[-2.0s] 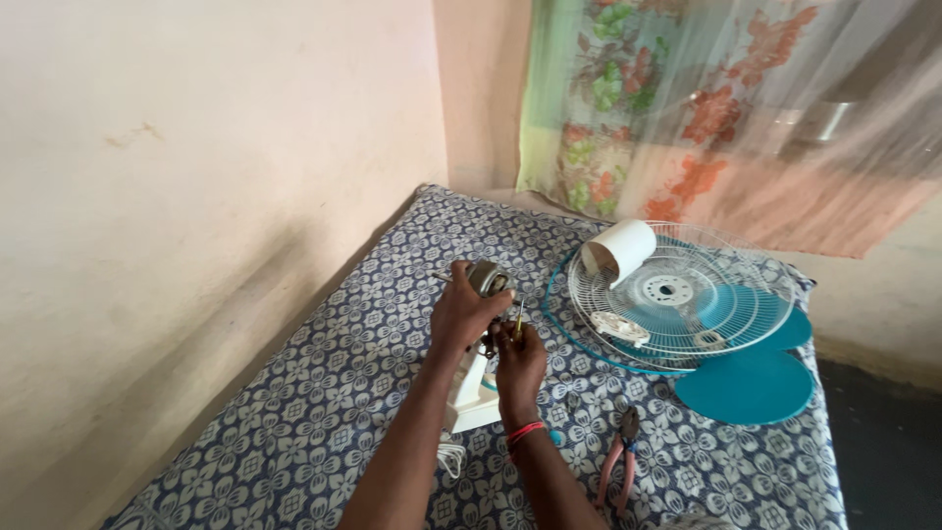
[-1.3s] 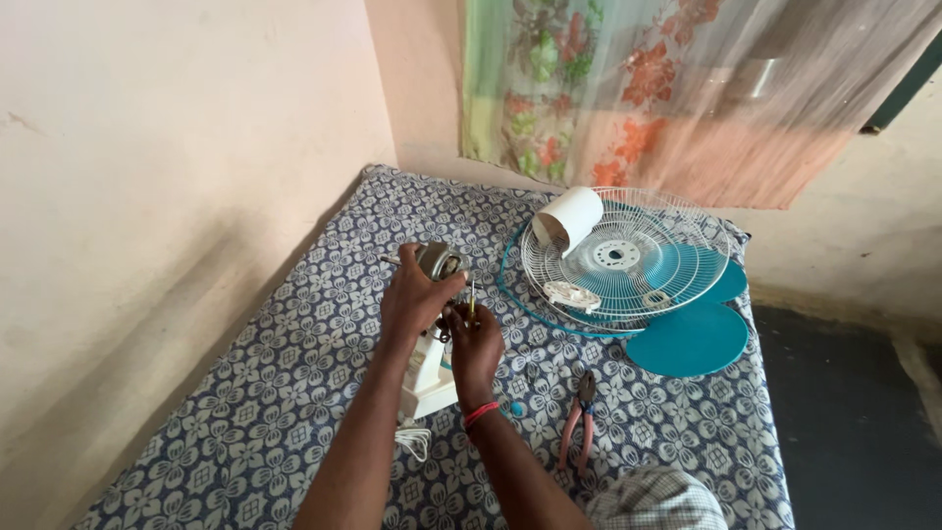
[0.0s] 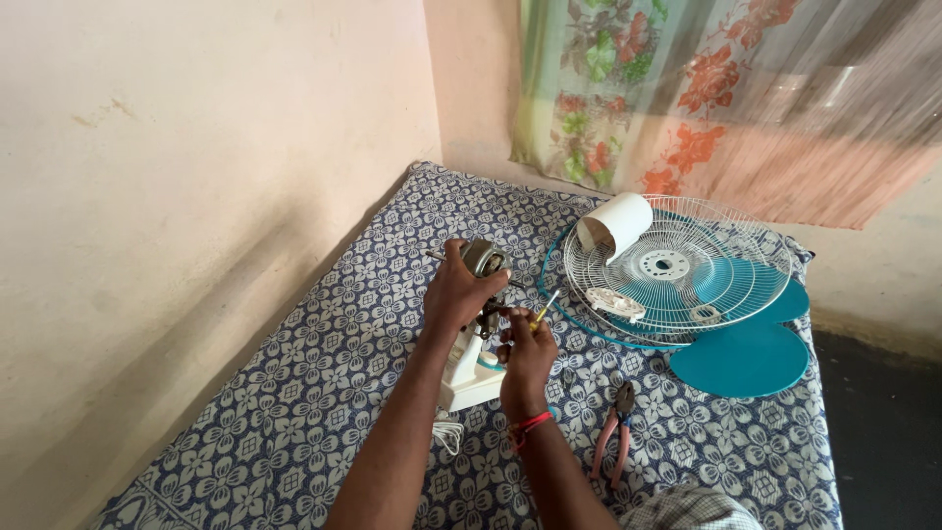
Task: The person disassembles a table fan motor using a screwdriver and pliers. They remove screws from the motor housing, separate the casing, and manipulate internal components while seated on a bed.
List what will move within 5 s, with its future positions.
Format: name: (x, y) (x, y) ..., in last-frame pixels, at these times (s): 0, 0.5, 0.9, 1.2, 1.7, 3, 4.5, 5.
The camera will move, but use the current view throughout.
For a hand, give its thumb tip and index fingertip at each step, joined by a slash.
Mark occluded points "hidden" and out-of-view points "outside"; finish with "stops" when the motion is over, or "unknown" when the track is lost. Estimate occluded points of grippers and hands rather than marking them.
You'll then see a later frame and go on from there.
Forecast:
table fan body with exposed motor and white base: (474, 330) (467, 329) (470, 335) (470, 335) (461, 330) (451, 330) stops
yellow-handled screwdriver: (542, 312) (604, 381) (587, 355) (532, 325) (507, 314) (494, 306) (481, 300) (481, 304)
left hand: (506, 278)/(463, 245) (497, 284)/(461, 245) (503, 301)/(473, 248) (498, 303)/(468, 250) (483, 291)/(453, 245) (467, 283)/(440, 245) (467, 294)/(440, 248) (471, 297)/(444, 249)
right hand: (517, 312)/(510, 314) (593, 378)/(599, 386) (581, 368)/(577, 359) (537, 344)/(538, 324) (516, 327)/(514, 317) (494, 313)/(496, 300) (484, 306)/(473, 297) (491, 323)/(487, 293)

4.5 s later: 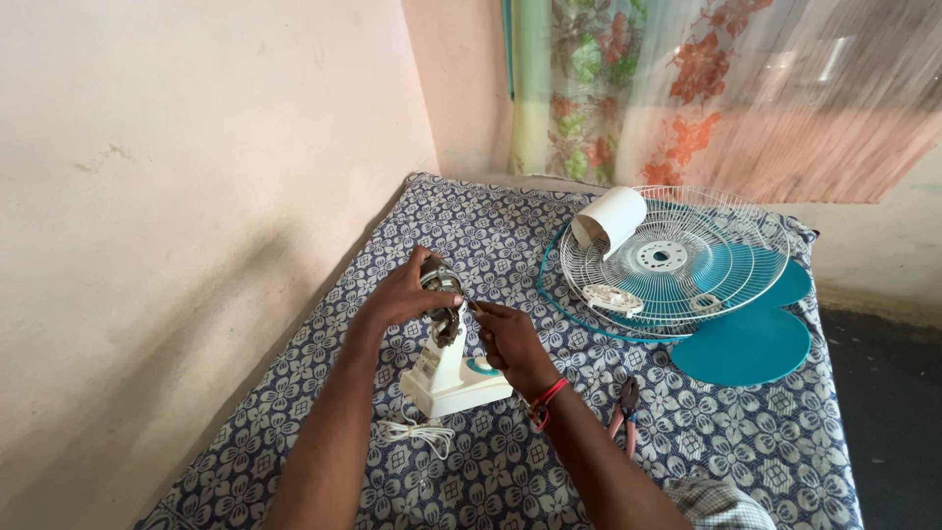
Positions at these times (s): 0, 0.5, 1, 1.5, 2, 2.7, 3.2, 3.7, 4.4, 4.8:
yellow-handled screwdriver: (477, 309) (478, 313) (478, 317) (482, 317) stops
right hand: (480, 315)/(469, 306) (488, 331)/(483, 302) (485, 313)/(472, 323) (486, 316)/(478, 320) (490, 313)/(487, 318) (504, 314)/(498, 316) (498, 315)/(493, 329) (494, 316)/(484, 326) (482, 324)/(490, 324) (483, 323)/(489, 336)

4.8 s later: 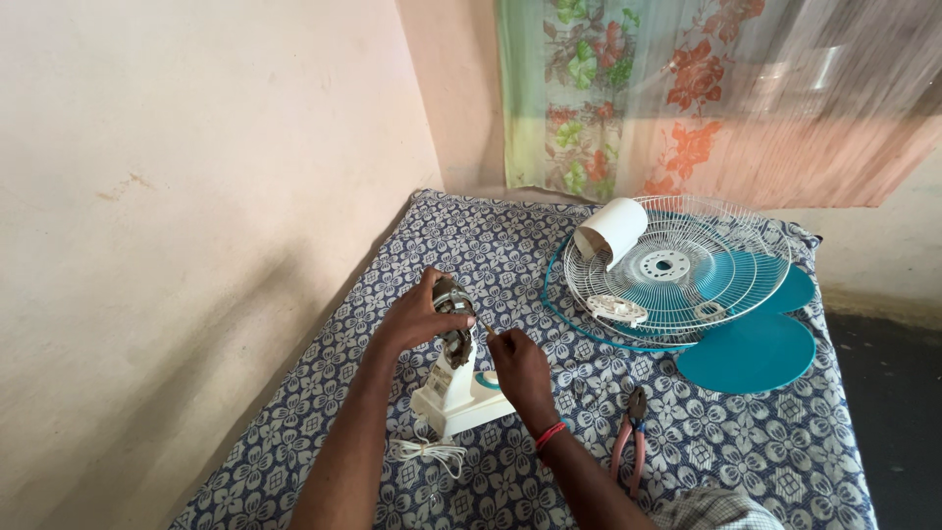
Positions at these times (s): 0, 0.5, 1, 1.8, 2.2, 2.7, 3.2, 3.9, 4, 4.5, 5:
yellow-handled screwdriver: (492, 336) (494, 334) (494, 339) (494, 339) (490, 331) (490, 333) (497, 339) (496, 341) (495, 339) (490, 363) (500, 368)
right hand: (491, 336)/(497, 350) (496, 337)/(499, 335) (487, 337)/(500, 324) (490, 342)/(495, 332) (492, 334)/(496, 348) (488, 331)/(493, 335) (485, 336)/(497, 337) (485, 342)/(491, 333) (487, 335)/(491, 337) (486, 338)/(482, 348) (486, 338)/(479, 348)

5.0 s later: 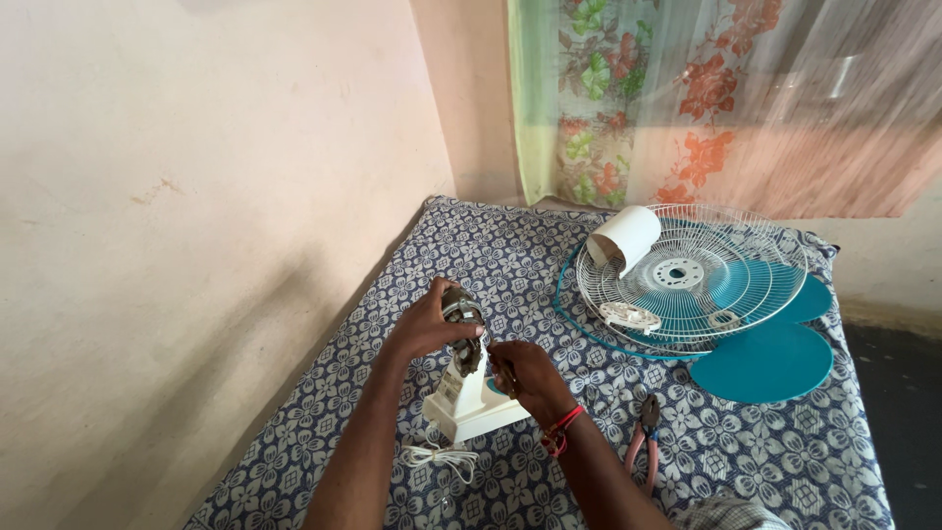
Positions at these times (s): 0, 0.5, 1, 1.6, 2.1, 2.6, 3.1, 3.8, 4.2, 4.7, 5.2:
left hand: (482, 335)/(453, 289) (483, 335)/(453, 290) (485, 337)/(458, 290) (483, 341)/(457, 292) (489, 343)/(466, 295) (493, 346)/(473, 294) (494, 346)/(474, 291) (497, 349)/(478, 294) (490, 350)/(474, 296) stops
right hand: (497, 345)/(489, 355) (499, 336)/(491, 356) (494, 342)/(492, 352) (499, 331)/(491, 346) (502, 327)/(495, 338) (511, 325)/(500, 334) (513, 326)/(505, 336) (518, 329)/(517, 339) (525, 348)/(509, 351) (516, 370)/(510, 356) (516, 370)/(516, 354)

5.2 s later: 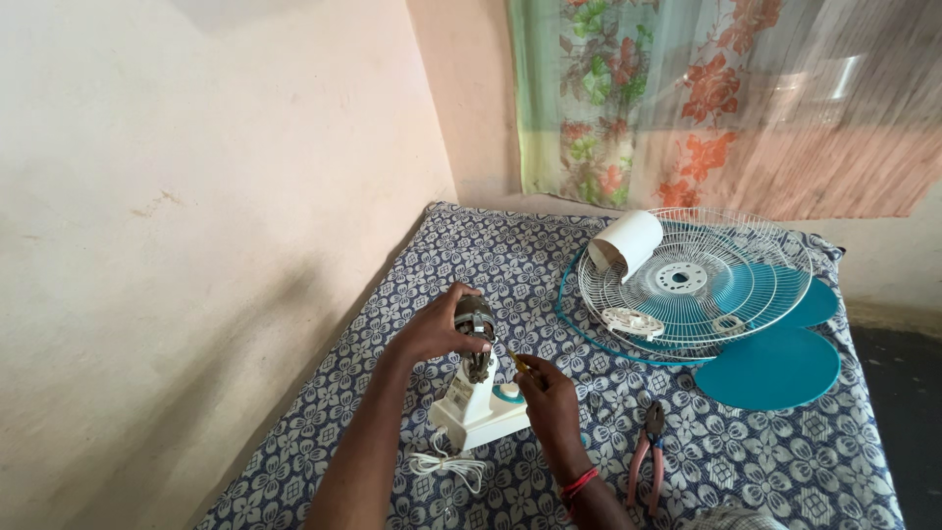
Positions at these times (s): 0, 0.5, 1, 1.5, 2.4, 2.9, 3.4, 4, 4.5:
right hand: (521, 376)/(521, 359) (523, 375)/(524, 354) (519, 371)/(518, 351) (515, 366)/(516, 375) (515, 366)/(518, 364) (520, 364)/(512, 366) (518, 359)/(501, 376) (515, 357)/(498, 366) (512, 353)/(501, 360)

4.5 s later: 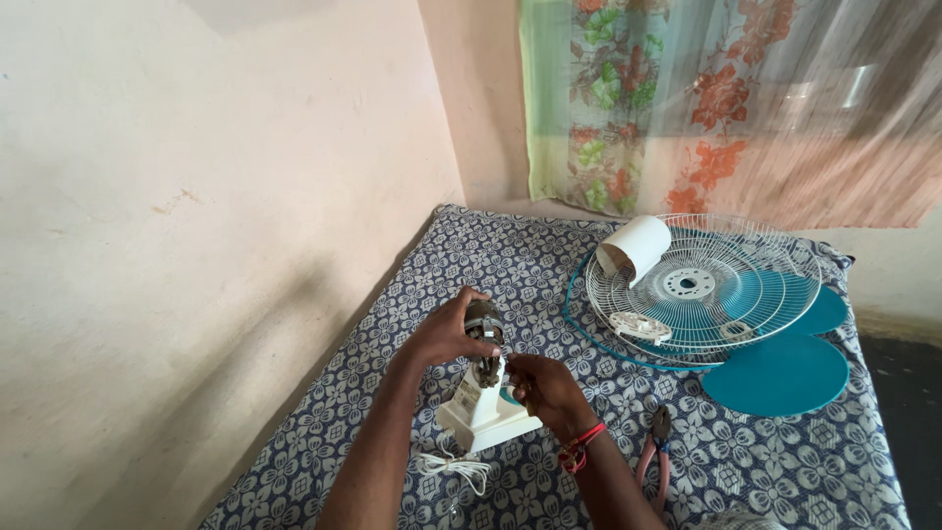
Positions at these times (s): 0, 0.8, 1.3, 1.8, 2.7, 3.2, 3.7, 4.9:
yellow-handled screwdriver: (524, 386) (519, 363) (518, 366) (519, 365) (520, 365) (512, 366) (522, 392) (520, 397)

